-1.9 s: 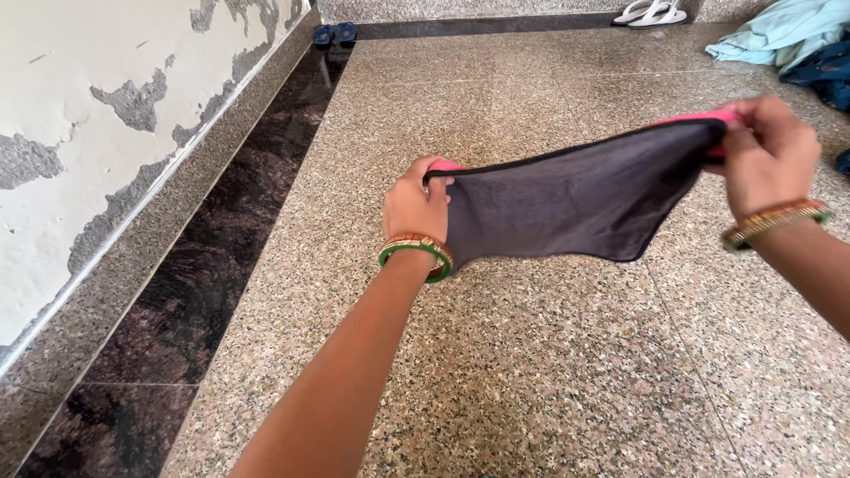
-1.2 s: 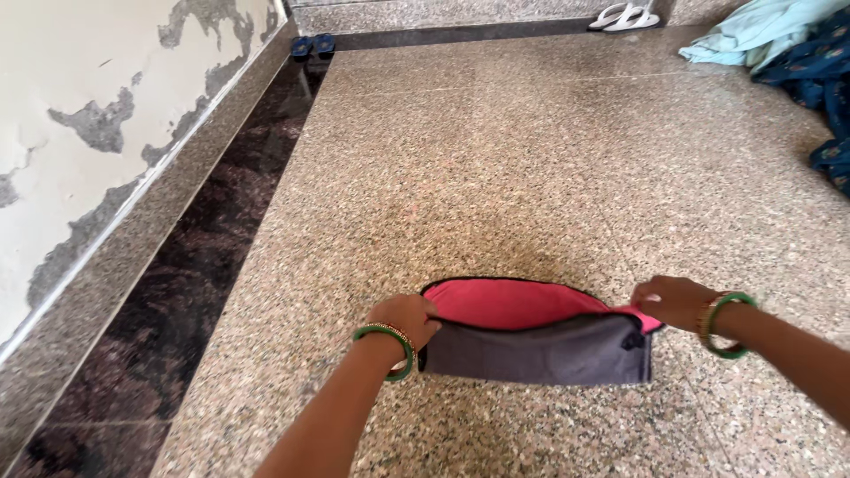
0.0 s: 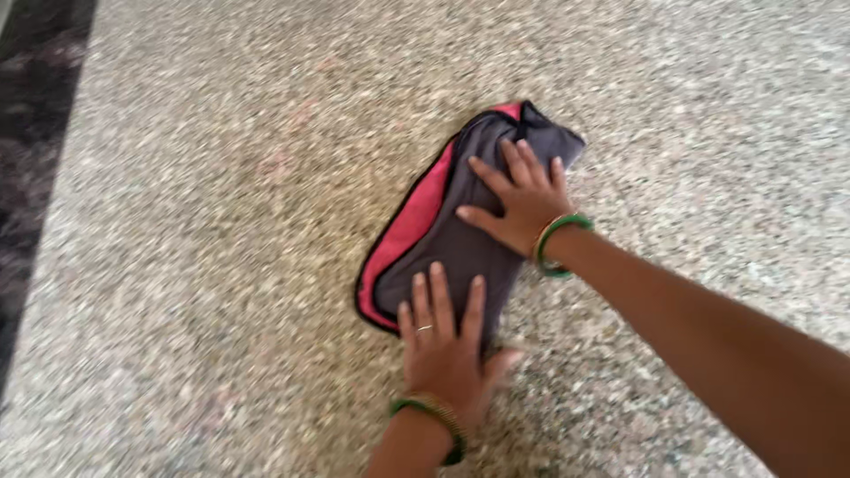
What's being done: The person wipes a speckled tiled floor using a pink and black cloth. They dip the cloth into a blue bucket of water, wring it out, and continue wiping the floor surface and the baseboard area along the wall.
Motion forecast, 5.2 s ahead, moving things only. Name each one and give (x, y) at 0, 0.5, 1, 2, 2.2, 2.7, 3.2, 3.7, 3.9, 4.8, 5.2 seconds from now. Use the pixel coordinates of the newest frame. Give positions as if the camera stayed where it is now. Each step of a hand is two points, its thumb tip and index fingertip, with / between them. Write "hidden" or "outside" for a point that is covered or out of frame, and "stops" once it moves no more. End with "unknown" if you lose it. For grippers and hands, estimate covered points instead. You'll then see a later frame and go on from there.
pink and dark grey cloth: (462, 228) (808, 241) (785, 280) (154, 328) (114, 394) outside (556, 462) (637, 434) (593, 439) outside outside
left hand: (514, 352)/(474, 280) (836, 361)/(808, 290) (811, 376)/(792, 321) (268, 401)/(212, 369) (251, 464)/(180, 433) outside outside outside outside outside outside
right hand: (462, 215)/(476, 159) (843, 257)/(826, 236) (796, 227)/outside (102, 344)/(114, 281) (68, 415)/(73, 347) outside/(224, 450) outside/(530, 415) (595, 420)/(640, 375) (548, 414)/(588, 357) outside/(47, 422) outside

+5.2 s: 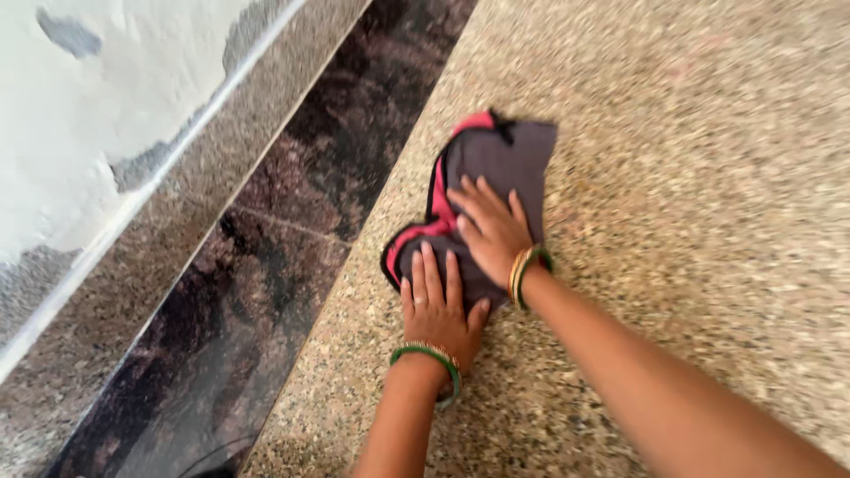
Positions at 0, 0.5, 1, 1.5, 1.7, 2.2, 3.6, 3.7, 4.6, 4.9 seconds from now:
pink and dark grey cloth: (475, 215) (543, 308) (537, 358) (542, 323) (520, 320) (493, 249) (283, 303) (263, 328) (390, 281) (456, 287)
left hand: (487, 301)/(446, 253) (503, 383)/(499, 333) (483, 395)/(484, 346) (492, 362)/(498, 327) (488, 358)/(495, 330) (481, 357)/(465, 301) (332, 333)/(274, 333) (328, 359)/(269, 364) (467, 300)/(411, 288) (521, 334)/(465, 299)
right hand: (462, 219)/(453, 193) (523, 345)/(515, 293) (486, 387)/(515, 333) (511, 327)/(541, 262) (528, 286)/(561, 250) (453, 201)/(483, 170) (199, 316)/(210, 257) (178, 358)/(179, 303) (344, 276)/(322, 260) (423, 278)/(404, 240)

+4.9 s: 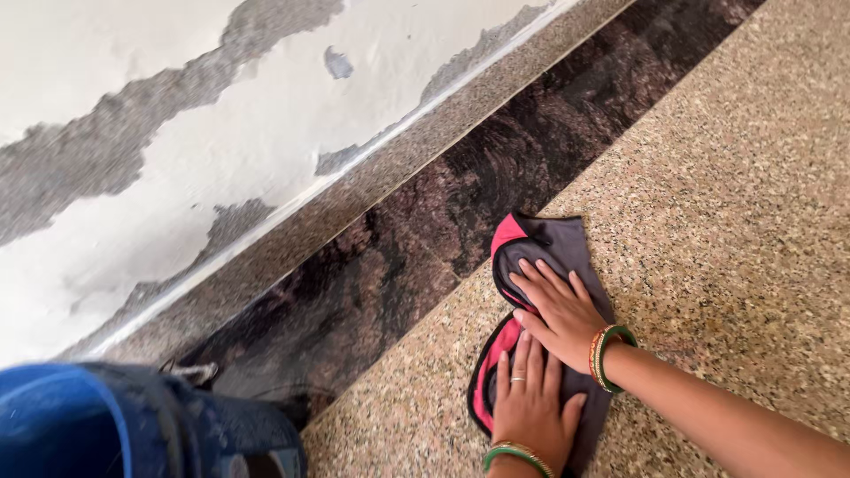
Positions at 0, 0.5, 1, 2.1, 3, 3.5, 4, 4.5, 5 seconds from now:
pink and dark grey cloth: (545, 332) (460, 377) (456, 352) (559, 408) outside outside outside outside (295, 438)
left hand: (584, 398)/(547, 346) (486, 464)/(444, 411) (502, 430)/(455, 381) (540, 390)/(506, 344) unknown
right hand: (520, 312)/(516, 274) (414, 394)/(425, 320) (428, 370)/(416, 323) (536, 354)/(539, 332) unknown

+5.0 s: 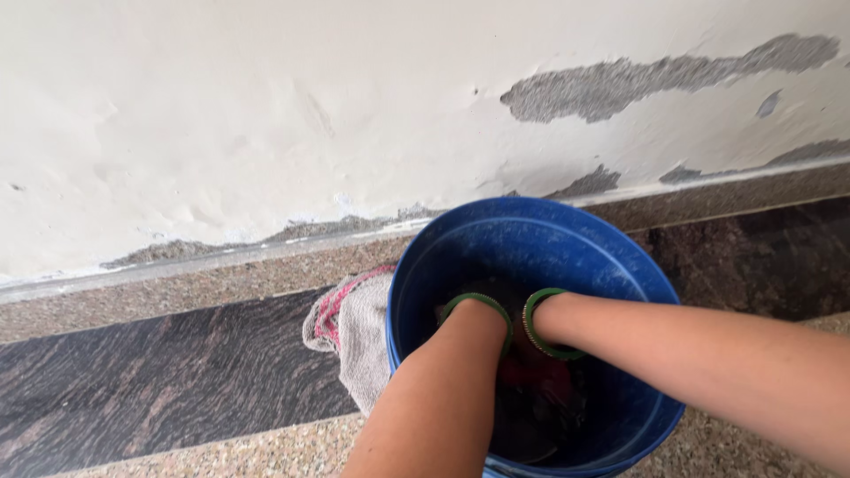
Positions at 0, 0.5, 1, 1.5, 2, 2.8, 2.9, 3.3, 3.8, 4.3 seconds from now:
pink and dark grey cloth: (531, 372) (535, 411) (527, 418) (522, 367) (506, 323) (611, 209) (596, 209) (529, 236) (589, 240) (583, 282)
left hand: (510, 346)/(504, 336) (521, 372)/(515, 364) (492, 357)/(487, 352) (503, 360)/(496, 356) (501, 299)/(489, 294) outside outside outside (565, 6)/(577, 7) (560, 39)/(563, 28)
right hand: (537, 347)/(532, 344) (551, 385)/(549, 383) (536, 373)/(534, 372) (534, 358)/(533, 359) (527, 277)/(514, 283) (632, 124)/(617, 127) (599, 185)/(593, 156) (569, 276)/(556, 234) (678, 84)/(622, 114) (601, 196)/(559, 201)

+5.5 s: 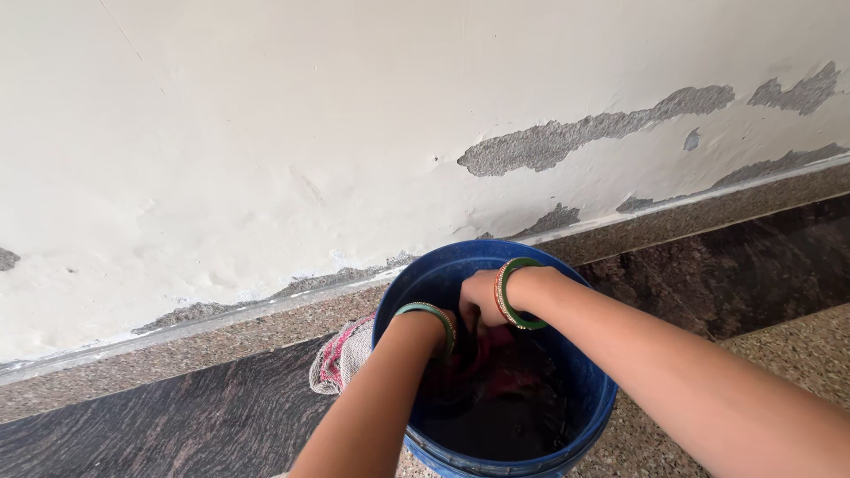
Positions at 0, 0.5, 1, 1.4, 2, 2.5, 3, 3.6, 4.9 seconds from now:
pink and dark grey cloth: (489, 365) (494, 386) (495, 398) (502, 383) (495, 236) (468, 277) (474, 265) (471, 275) (464, 317)
left hand: (441, 352)/(441, 342) (467, 375)/(468, 359) (471, 389)/(472, 365) (468, 384)/(466, 351) (486, 340)/(482, 315) (454, 265)/(449, 244) (465, 215)/(459, 219) (443, 230)/(457, 242) (448, 275)/(460, 328)
right hand: (491, 325)/(475, 330) (496, 371)/(491, 364) (485, 382)/(483, 373) (487, 374)/(487, 364) (515, 162)/(526, 172) (529, 305)/(526, 260) (489, 297)/(484, 278) (481, 300)/(487, 229) (441, 279)/(471, 289)

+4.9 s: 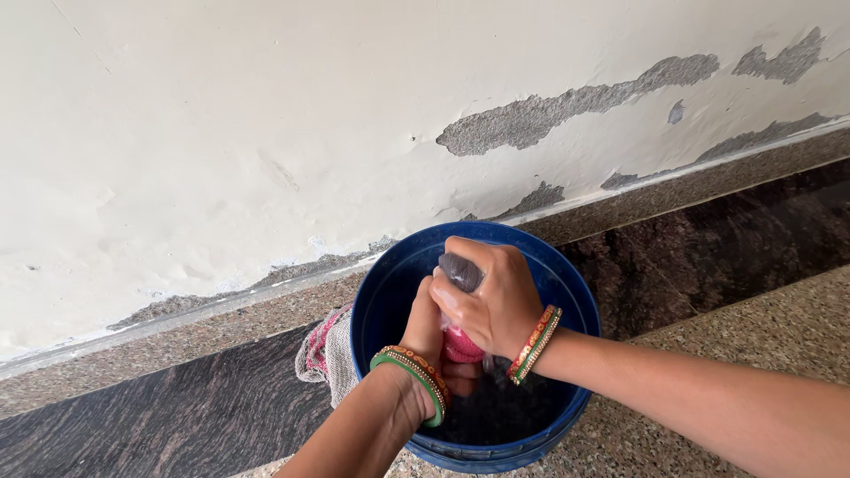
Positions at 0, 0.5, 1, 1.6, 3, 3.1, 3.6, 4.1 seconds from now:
pink and dark grey cloth: (461, 312) (463, 313) (517, 265) (577, 294) (154, 397) (211, 365) (514, 276) (586, 316)
blue plastic bucket: (474, 345) (474, 345) (474, 345) (453, 338) (27, 463) (36, 455) (144, 409) (144, 409)
left hand: (442, 267)/(457, 324) (443, 269)/(458, 321) (483, 223)/(526, 273) (592, 351)/(535, 272) (157, 422)/(119, 320) (205, 404)/(175, 307) (506, 315)/(479, 280) (563, 280)/(552, 289)
right hand: (435, 274)/(467, 283) (437, 284)/(464, 280) (495, 210)/(484, 221) (566, 243)/(554, 269) (150, 335)/(174, 347) (203, 305)/(240, 314) (536, 250)/(522, 236) (640, 285)/(625, 283)

